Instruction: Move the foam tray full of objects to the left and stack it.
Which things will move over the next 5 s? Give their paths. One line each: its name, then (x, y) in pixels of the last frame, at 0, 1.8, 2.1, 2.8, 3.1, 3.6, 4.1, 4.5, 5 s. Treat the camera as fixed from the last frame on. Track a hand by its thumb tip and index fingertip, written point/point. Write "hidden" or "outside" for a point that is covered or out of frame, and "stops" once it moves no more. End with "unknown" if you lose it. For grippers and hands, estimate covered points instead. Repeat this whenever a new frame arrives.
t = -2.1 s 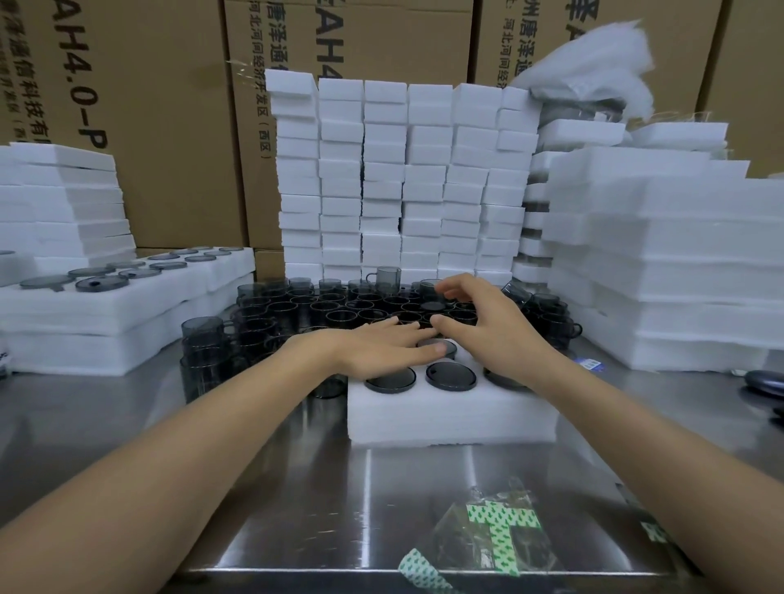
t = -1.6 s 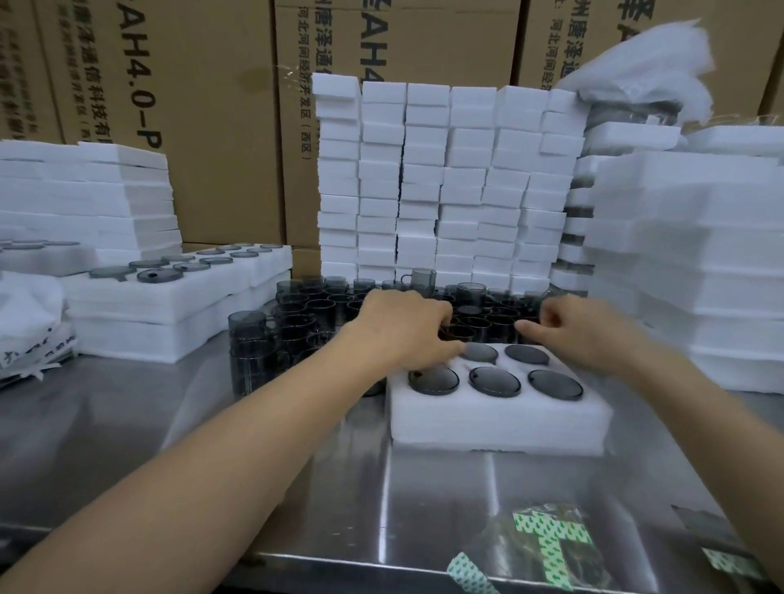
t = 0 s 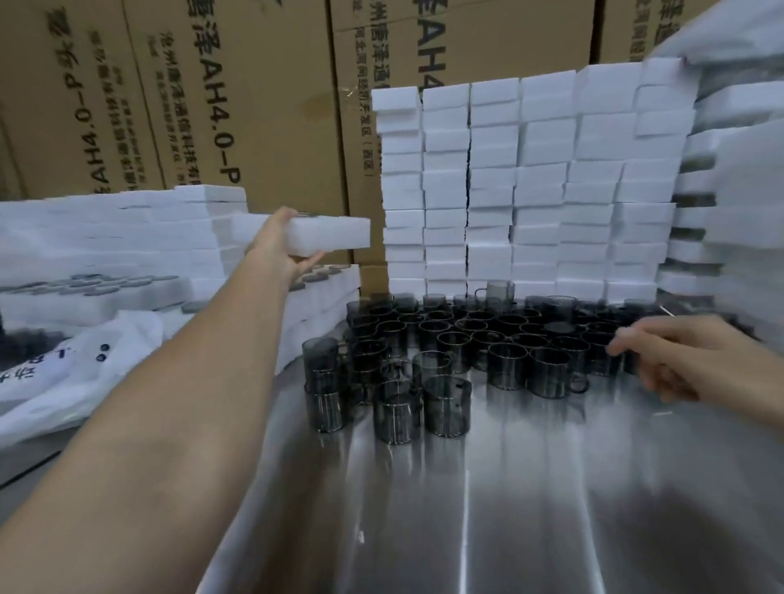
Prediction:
white foam tray filled with dark cups: (306, 234) hidden hidden (303, 261) stops
white foam tray with round slots: (755, 153) (755, 153) (755, 153) (755, 153) (755, 153) (755, 153) outside outside (735, 276)

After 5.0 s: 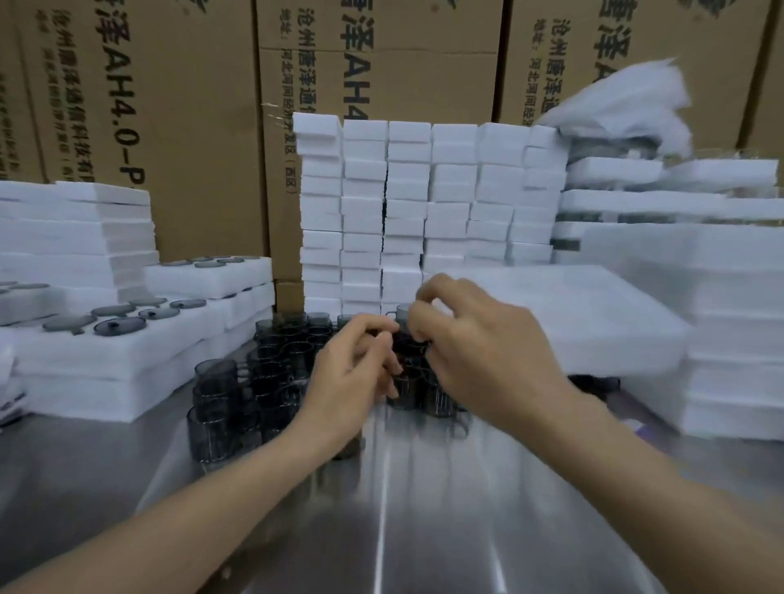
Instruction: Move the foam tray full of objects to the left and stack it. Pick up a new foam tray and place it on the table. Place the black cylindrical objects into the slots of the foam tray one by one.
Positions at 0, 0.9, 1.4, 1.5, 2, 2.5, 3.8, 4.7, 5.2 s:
white foam tray with round slots: (557, 318) (494, 494) (487, 507) (486, 505) (482, 501) (464, 519) stops
smoky black glass cup: hidden hidden hidden hidden hidden (465, 391) (430, 351) (420, 329) (432, 334)
left hand: (385, 332)/(399, 331) (383, 389)/(398, 395) (435, 438)/(435, 407) (429, 438)/(427, 406) (407, 464)/(426, 411) (396, 462)/(418, 411) (421, 376)/(420, 320) (408, 327)/(411, 314) (401, 324)/(427, 326)
right hand: (444, 340)/(427, 331) (457, 394)/(494, 413) (460, 383)/(472, 399) (462, 389)/(477, 409) (458, 381)/(469, 405) (474, 390)/(461, 390) (450, 368)/(437, 323) (425, 362)/(437, 305) (438, 334)/(440, 362)

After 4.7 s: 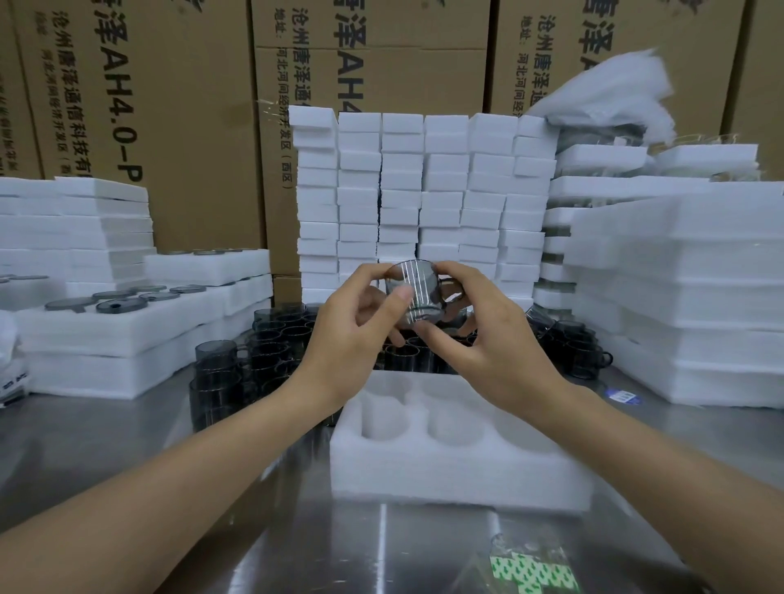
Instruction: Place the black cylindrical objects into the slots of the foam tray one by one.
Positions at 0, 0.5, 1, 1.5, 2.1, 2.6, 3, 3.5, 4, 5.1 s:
smoky black glass cup: (415, 291) (426, 295) (428, 304) (435, 318) (412, 287) (430, 294) (403, 352) (387, 381) (375, 398) (371, 419)
left hand: (404, 287)/(406, 279) (397, 282)/(422, 289) (408, 308)/(413, 266) (444, 336)/(426, 290) (411, 281)/(417, 296) (394, 290)/(405, 286) (395, 354)/(400, 363) (380, 377)/(347, 379) (367, 381)/(361, 395) (378, 386)/(392, 389)
right hand: (420, 323)/(432, 270) (432, 294)/(435, 325) (424, 314)/(444, 291) (423, 318)/(425, 296) (429, 311)/(418, 301) (441, 282)/(438, 290) (404, 334)/(396, 341) (391, 366)/(382, 369) (380, 391)/(373, 388) (369, 405)/(365, 388)

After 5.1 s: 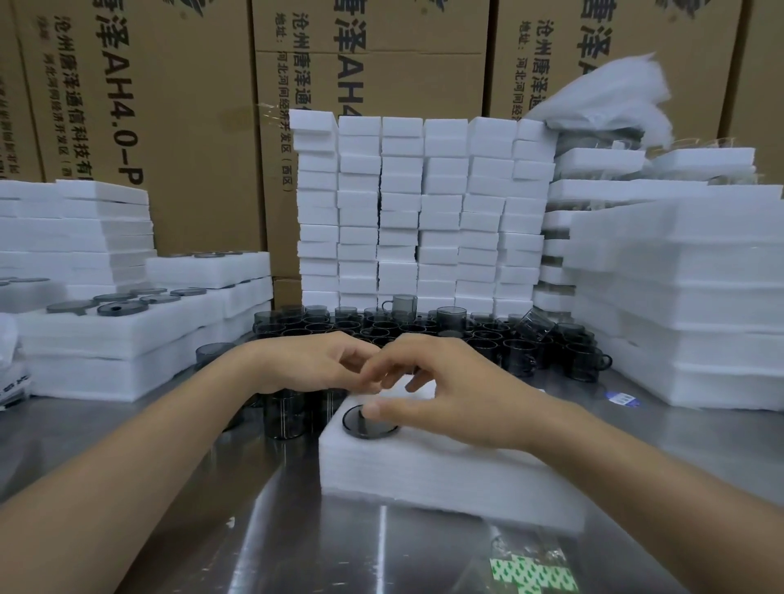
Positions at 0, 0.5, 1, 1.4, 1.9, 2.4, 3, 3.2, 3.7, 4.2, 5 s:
smoky black glass cup: hidden hidden (336, 374) (336, 374) (336, 373) (362, 340) (429, 298) (437, 299) (429, 285) (422, 283) (409, 298)
left hand: (378, 388)/(392, 391) (355, 345)/(366, 338) (329, 352)/(318, 358) (359, 360)/(341, 367) (353, 383)/(356, 382) (371, 321)/(369, 322) (396, 295)/(407, 292) (401, 308)/(410, 290) (409, 311)/(411, 240) (407, 288)/(409, 285) (379, 276)/(364, 325)
right hand: (369, 407)/(365, 390) (363, 416)/(359, 407) (361, 425)/(349, 401) (359, 424)/(348, 400) (358, 422)/(347, 397) (376, 373)/(373, 325) (419, 334)/(430, 264) (426, 332)/(429, 265) (436, 321)/(431, 246) (428, 313)/(434, 246) (398, 323)/(409, 303)

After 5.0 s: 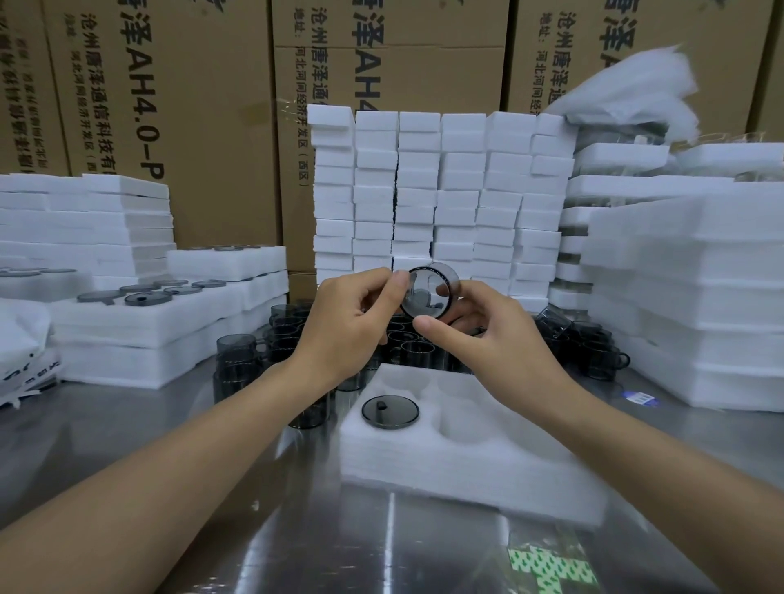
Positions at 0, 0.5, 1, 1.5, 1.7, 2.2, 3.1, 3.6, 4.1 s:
smoky black glass cup: (429, 291) (429, 300) (429, 302) (432, 300) (439, 310) (434, 311) (446, 309) (440, 296) (448, 320)
left hand: (400, 270)/(384, 318) (397, 277)/(379, 325) (403, 281)/(392, 336) (409, 285)/(415, 332) (417, 287)/(432, 316) (431, 295)/(438, 318) (435, 293)/(447, 310) (389, 274)/(421, 290) (457, 322)/(463, 315)
right hand: (418, 316)/(428, 297) (416, 324)/(434, 304) (418, 330)/(434, 301) (423, 326)/(435, 280) (420, 331)/(433, 284) (416, 339)/(425, 292) (424, 339)/(433, 283) (427, 320)/(446, 274) (419, 349)/(427, 301)

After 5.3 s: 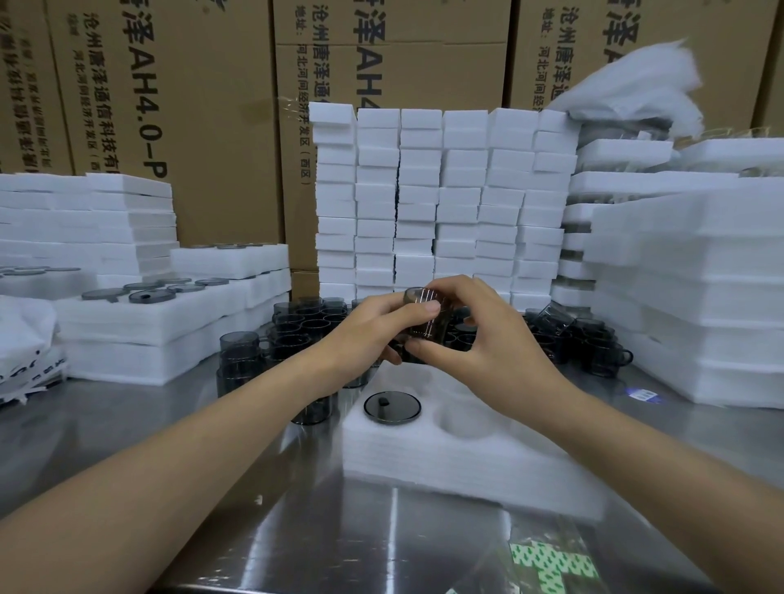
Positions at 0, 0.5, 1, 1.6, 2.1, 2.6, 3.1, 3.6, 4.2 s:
smoky black glass cup: (423, 315) (406, 316) (390, 324) (409, 359) (419, 349) (446, 356) (457, 368) (464, 388) (456, 409)
left hand: (436, 302)/(444, 319) (427, 316)/(414, 317) (415, 316)/(389, 317) (429, 372)/(406, 346) (430, 358)/(435, 327) (421, 350)/(431, 371) (410, 365)/(416, 367) (410, 365)/(415, 367) (408, 367)/(406, 376)
right hand: (412, 341)/(421, 301) (407, 350)/(415, 306) (416, 370)/(421, 319) (433, 366)/(420, 338) (405, 381)/(402, 317) (429, 369)/(420, 355) (456, 380)/(429, 366) (457, 406)/(427, 377) (397, 349)/(369, 348)

